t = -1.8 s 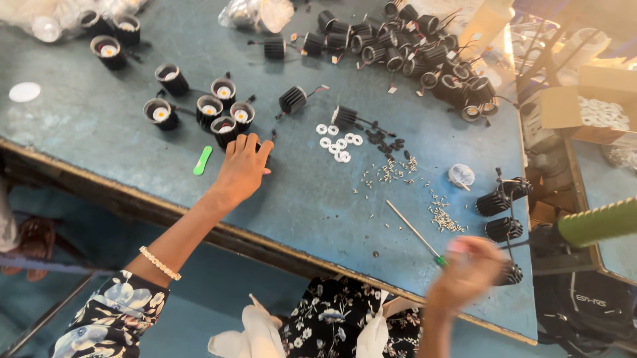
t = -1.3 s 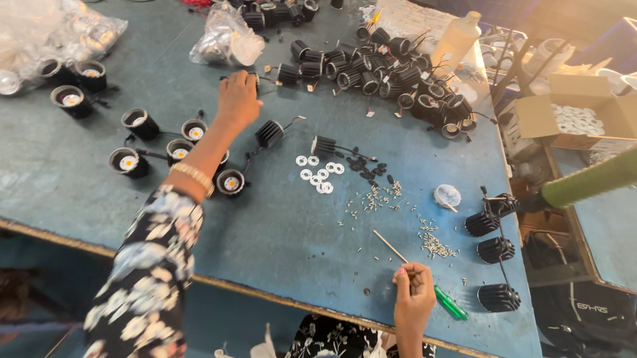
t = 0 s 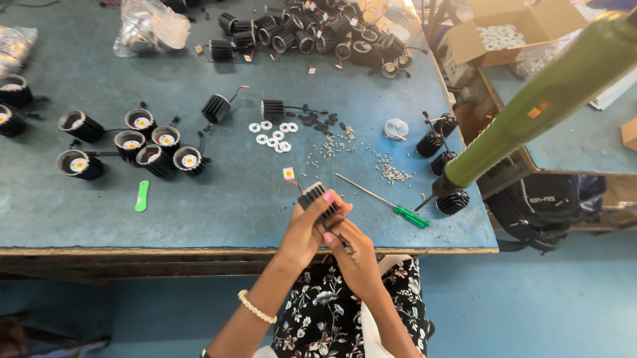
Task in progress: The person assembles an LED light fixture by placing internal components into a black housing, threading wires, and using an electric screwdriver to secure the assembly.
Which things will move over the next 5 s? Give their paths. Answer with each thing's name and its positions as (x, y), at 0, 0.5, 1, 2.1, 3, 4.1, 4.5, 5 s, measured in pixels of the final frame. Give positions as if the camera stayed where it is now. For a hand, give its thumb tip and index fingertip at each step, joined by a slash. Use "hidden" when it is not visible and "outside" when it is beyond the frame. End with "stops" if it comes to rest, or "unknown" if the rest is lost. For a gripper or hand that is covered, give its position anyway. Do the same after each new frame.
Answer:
black finned housing with wired LED chip: (318, 202) (351, 231) (361, 243) (361, 232) (359, 230) (354, 224) stops
left hand: (330, 196)/(334, 199) (366, 247)/(361, 214) (380, 264)/(370, 231) (371, 255)/(366, 217) (362, 224)/(349, 194) (357, 222)/(359, 213) stops
right hand: (328, 235)/(326, 236) (355, 257)/(349, 245) (359, 262)/(355, 251) (368, 227)/(369, 227) (365, 217)/(366, 213) (367, 215)/(361, 201) (293, 158)/(285, 143) (294, 140)/(291, 138)

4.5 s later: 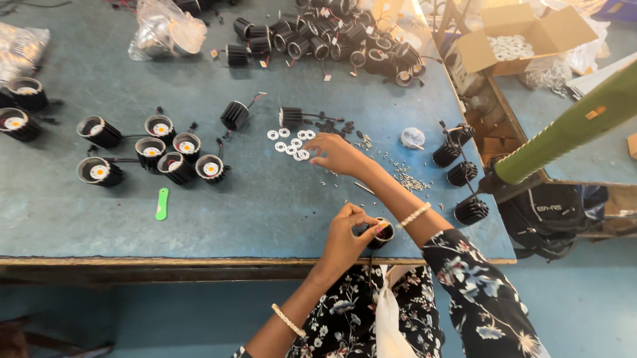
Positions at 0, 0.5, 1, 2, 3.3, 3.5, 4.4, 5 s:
white plastic LED holder ring: (304, 154) (308, 146) (392, 207) (387, 233) (387, 232) (385, 231) (386, 232) (385, 237)
left hand: (381, 229)/(378, 222) (380, 228)/(377, 223) (380, 230)/(378, 225) (379, 237)/(378, 231) (380, 237)/(378, 230) (382, 235)/(376, 228) (381, 238)/(380, 222) (375, 242)/(375, 220)
right hand: (310, 163)/(303, 149) (311, 145)/(308, 143) (396, 208)/(392, 198) (390, 232)/(390, 227) (390, 230)/(389, 224) (388, 229)/(387, 224) (387, 235)/(386, 229) (389, 241)/(388, 234)

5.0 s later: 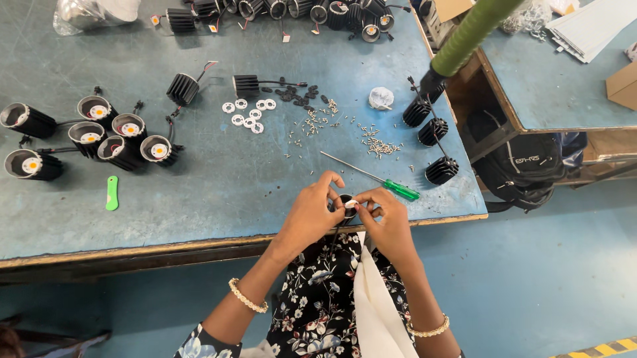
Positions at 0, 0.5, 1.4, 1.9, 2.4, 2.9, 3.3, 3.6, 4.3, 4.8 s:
black finned housing with wired LED chip: (344, 209) (347, 211) (349, 212) (350, 213) (349, 213) (344, 212) (344, 212) (341, 182) stops
white plastic LED holder ring: (350, 204) (352, 204) (351, 206) (352, 209) (352, 207) (348, 216) (348, 209) (341, 186) (342, 176) (339, 174)
left hand: (342, 210)/(340, 187) (349, 207)/(346, 203) (348, 210)/(344, 206) (347, 213)/(346, 209) (347, 212)/(345, 206) (344, 217)/(338, 189) (345, 212)/(333, 188) (337, 187)/(325, 167) (338, 180)/(334, 163) (335, 181)/(334, 176)
right hand: (357, 208)/(355, 201) (356, 208)/(355, 202) (356, 212)/(356, 197) (359, 216)/(360, 206) (356, 213)/(360, 209) (360, 226)/(354, 218) (342, 229)/(350, 199) (341, 198)/(343, 174) (347, 176)/(343, 171) (345, 186)/(353, 166)

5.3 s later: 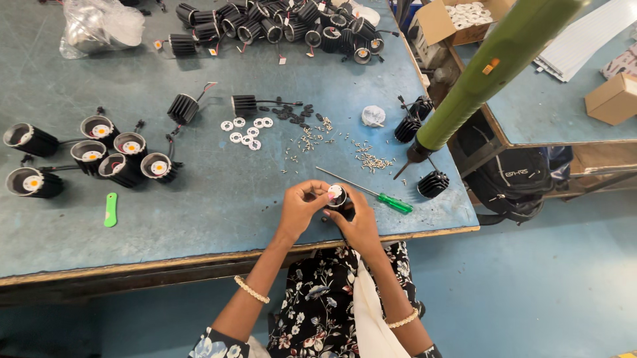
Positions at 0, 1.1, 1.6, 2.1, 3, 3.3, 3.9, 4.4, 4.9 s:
black finned housing with wired LED chip: (338, 199) (331, 200) (326, 202) stops
white plastic LED holder ring: (334, 191) (321, 182) (319, 189) stops
small white paste applicator stick: (376, 124) (376, 124) (376, 124) (376, 124) (371, 115) (372, 115) (378, 99) (376, 121) (367, 123)
left hand: (331, 195)/(331, 191) (314, 190)/(316, 184) (315, 194)/(317, 189) stops
right hand: (326, 214)/(339, 184) (336, 222)/(343, 194) (323, 221)/(333, 198) (392, 143)/(392, 135) (378, 117)/(375, 115) (378, 110)/(376, 111) (389, 97)/(390, 98) (389, 118)/(388, 123) (385, 125)/(383, 127)

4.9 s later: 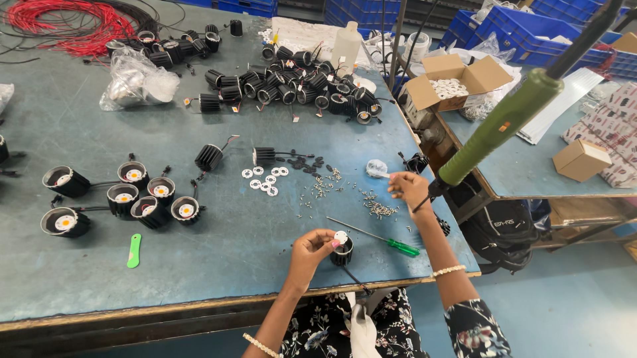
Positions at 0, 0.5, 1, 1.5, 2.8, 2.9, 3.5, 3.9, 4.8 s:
small white paste applicator stick: (382, 175) (366, 204) (364, 237) (363, 243) (358, 247) (357, 247) (359, 240) (360, 241) (358, 256)
right hand: (394, 176)/(391, 177) (381, 208)/(377, 210) (385, 242)/(381, 241) (376, 253)/(376, 247) (378, 265)/(369, 254) (377, 265)/(369, 256) (373, 245)/(371, 242) (375, 249)/(373, 244) (366, 271)/(369, 265)

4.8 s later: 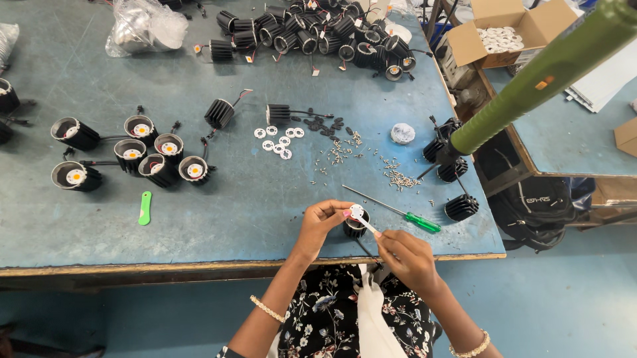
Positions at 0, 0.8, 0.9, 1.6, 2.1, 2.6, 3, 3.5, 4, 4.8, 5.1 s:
small white paste applicator stick: (369, 227) (371, 211) (372, 211) (400, 140) (406, 143) stops
left hand: (347, 212)/(354, 208) (346, 211)/(353, 207) (346, 211)/(353, 207) (343, 208)/(349, 203) (348, 214)/(352, 208) (349, 219)/(353, 209) (349, 219)/(353, 211) (347, 223)/(348, 216) (351, 223)/(348, 216) (351, 226)/(349, 219) (353, 227)/(349, 223)
right hand: (376, 242)/(380, 236) (385, 222)/(383, 218) (387, 219)/(385, 217) (409, 140)/(409, 137) (383, 211)/(377, 203) (367, 218)/(360, 214) (367, 219)/(360, 216) (366, 213)/(358, 213) stops

